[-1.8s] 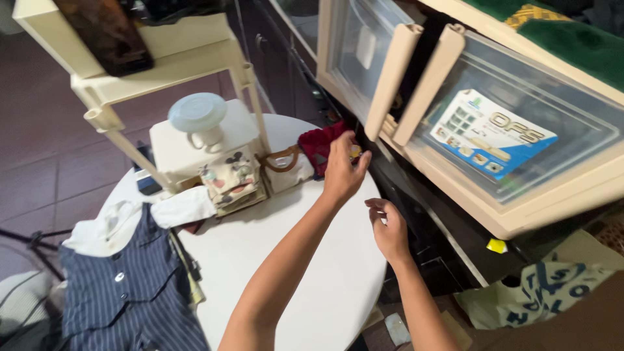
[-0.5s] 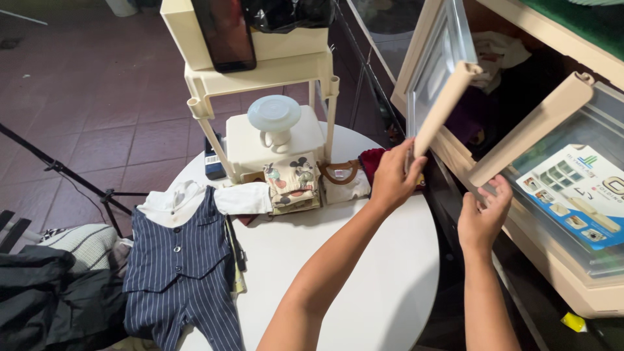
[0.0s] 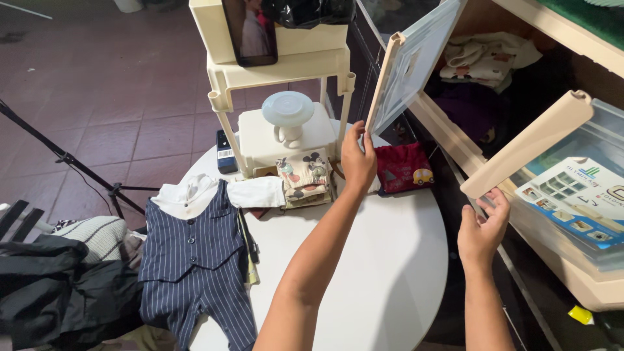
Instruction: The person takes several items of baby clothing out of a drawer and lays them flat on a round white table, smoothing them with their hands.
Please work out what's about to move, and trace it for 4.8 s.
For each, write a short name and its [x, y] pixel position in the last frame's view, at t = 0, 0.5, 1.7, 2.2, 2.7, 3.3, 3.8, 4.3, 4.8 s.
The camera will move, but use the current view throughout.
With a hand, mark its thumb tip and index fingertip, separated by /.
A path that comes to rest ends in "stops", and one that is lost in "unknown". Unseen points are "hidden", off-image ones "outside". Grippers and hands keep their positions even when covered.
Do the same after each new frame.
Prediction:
clear plastic cabinet door with OFS label: [565, 195] [591, 234] outside [571, 338] stops
purple garment: [470, 109] [470, 109] [470, 109] [470, 109] [470, 109] [470, 103] [422, 164] [352, 273] [303, 310]
left hand: [368, 133]/[362, 124] [458, 234]/[464, 219] outside [402, 213]/[412, 209] [364, 169]/[370, 170] [392, 165]/[398, 167] [389, 150]/[400, 140] [328, 237]/[349, 244] [292, 285]/[287, 276]
right hand: [466, 208]/[488, 191] [474, 264]/[487, 258] [450, 316]/[440, 306] [430, 260]/[431, 256] [463, 137]/[470, 136] [481, 120]/[492, 122] [458, 170]/[460, 162] [377, 257]/[375, 239] [331, 286]/[320, 268]

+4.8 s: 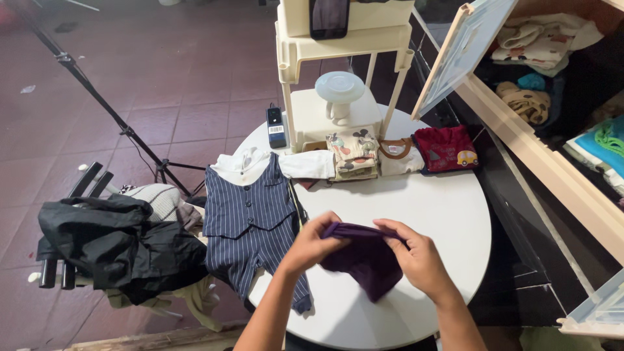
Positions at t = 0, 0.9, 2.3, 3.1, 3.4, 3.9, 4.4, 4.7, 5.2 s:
purple garment: [365, 255] [332, 237] [269, 216] [274, 219] [265, 204] [256, 230] [243, 224] stops
left hand: [347, 241]/[342, 233] [302, 216]/[304, 211] [250, 212]/[230, 206] [245, 210]/[237, 199] [228, 191]/[221, 178] [230, 232]/[215, 216] [353, 205]/[356, 194] [397, 176]/[401, 177] [409, 163]/[413, 164]
right hand: [388, 239]/[377, 223] [356, 225]/[356, 235] [291, 216]/[293, 205] [295, 207]/[304, 213] [286, 177]/[280, 184] [275, 230]/[282, 211] [360, 203]/[357, 203] [509, 117]/[507, 117] [506, 79]/[517, 64]

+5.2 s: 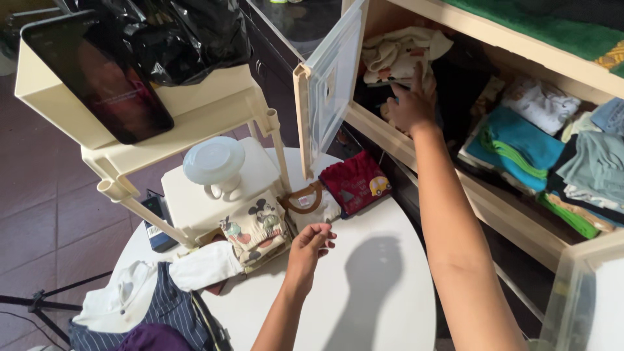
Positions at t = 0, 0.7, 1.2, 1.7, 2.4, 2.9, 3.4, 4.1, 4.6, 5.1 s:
plain cream garment: [409, 47] [405, 73] [347, 253] [346, 303] [331, 341] outside outside outside outside outside
cream reindeer-print shorts: [392, 68] [390, 103] [378, 234] [365, 266] stops
left hand: [324, 231]/[329, 229] [330, 243]/[335, 241] [334, 258]/[325, 247] [297, 298]/[295, 290] outside/[221, 340] outside outside outside outside outside
right hand: [389, 102]/[393, 84] [409, 106]/[408, 102] [353, 305]/[349, 289] [394, 291]/[395, 286] [371, 325]/[362, 307] outside/[313, 341] [321, 333]/[315, 315] [291, 327]/[274, 316] outside/[223, 329] [204, 320]/[215, 295]

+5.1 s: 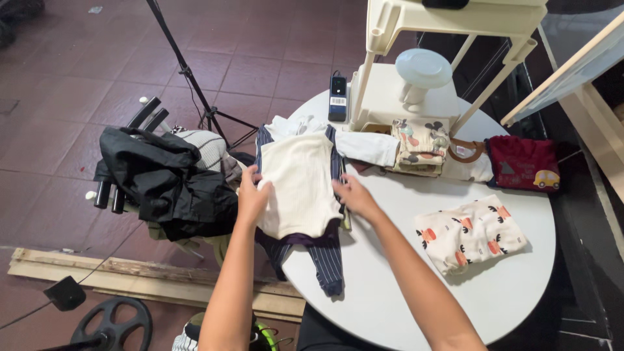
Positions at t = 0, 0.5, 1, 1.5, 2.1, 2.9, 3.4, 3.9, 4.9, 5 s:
cream reindeer-print shorts: [470, 234] [470, 234] [473, 233] [415, 238] [422, 224] [415, 235] [380, 222] [346, 237] [299, 194] [300, 193]
left hand: [270, 180]/[255, 162] [272, 192]/[266, 173] [370, 229]/[379, 216] [410, 246]/[413, 239] [435, 254]/[448, 230] [389, 252]/[395, 233] [370, 234]/[383, 205] [291, 204]/[302, 201] [258, 171]/[241, 167] [254, 172]/[248, 175]
right hand: [332, 184]/[341, 175] [333, 206]/[334, 183] [436, 254]/[451, 243] [443, 254]/[455, 245] [446, 252]/[446, 233] [438, 259]/[449, 226] [377, 255]/[398, 226] [416, 212]/[396, 203] [341, 186]/[352, 174] [345, 186]/[357, 176]

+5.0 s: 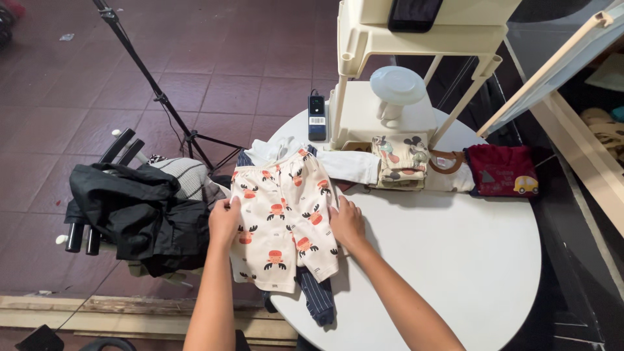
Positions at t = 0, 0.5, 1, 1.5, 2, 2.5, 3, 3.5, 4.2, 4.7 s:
navy pinstripe baby suit with white sleeves: [346, 166] [346, 166] [346, 166] [346, 166] [346, 166] [346, 166] [349, 163] [341, 165] [309, 175] [310, 184]
left hand: [236, 199]/[230, 201] [228, 183]/[220, 181] [244, 219]/[246, 228] [262, 218]/[248, 222] [233, 223]/[228, 227] [288, 222]/[282, 213] [327, 210]/[319, 191] [327, 212]/[319, 193] [275, 199]/[272, 192] [315, 216]/[311, 208]
right hand: [331, 206]/[342, 195] [343, 212]/[345, 213] [313, 237]/[340, 223] [328, 226]/[340, 225] [344, 225]/[356, 218] [352, 243]/[351, 234] [366, 180]/[368, 175] [367, 163]/[370, 165] [301, 203]/[303, 198] [343, 249]/[338, 244]

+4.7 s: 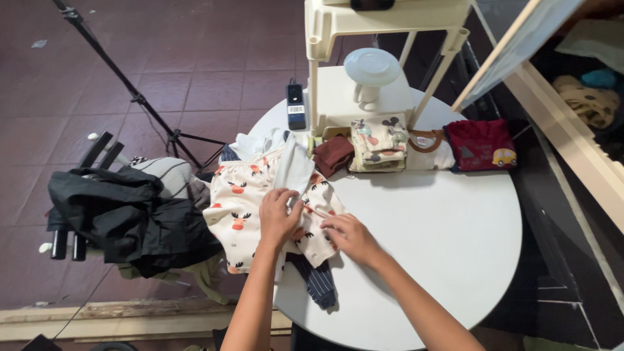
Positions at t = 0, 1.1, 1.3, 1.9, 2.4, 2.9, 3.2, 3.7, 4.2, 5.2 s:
pale green car-print pants: [593, 41] hidden hidden [609, 39] [610, 42] [476, 215] [435, 249] [399, 253] [391, 264] [409, 295]
left hand: [299, 202]/[295, 195] [440, 311]/[440, 316] [484, 295]/[480, 301] [447, 218]/[447, 211] [446, 217]/[445, 211] [430, 186]/[429, 168] [419, 212]/[413, 206] [339, 254]/[343, 246] [338, 210]/[332, 194] [390, 251]/[389, 201]
right hand: [329, 231]/[324, 227] [420, 243]/[415, 239] [450, 218]/[447, 212] [605, 71]/[612, 67] outside [493, 184]/[490, 179] [460, 224]/[456, 215] [422, 262]/[421, 258] [416, 279]/[422, 279] [393, 258]/[399, 224]

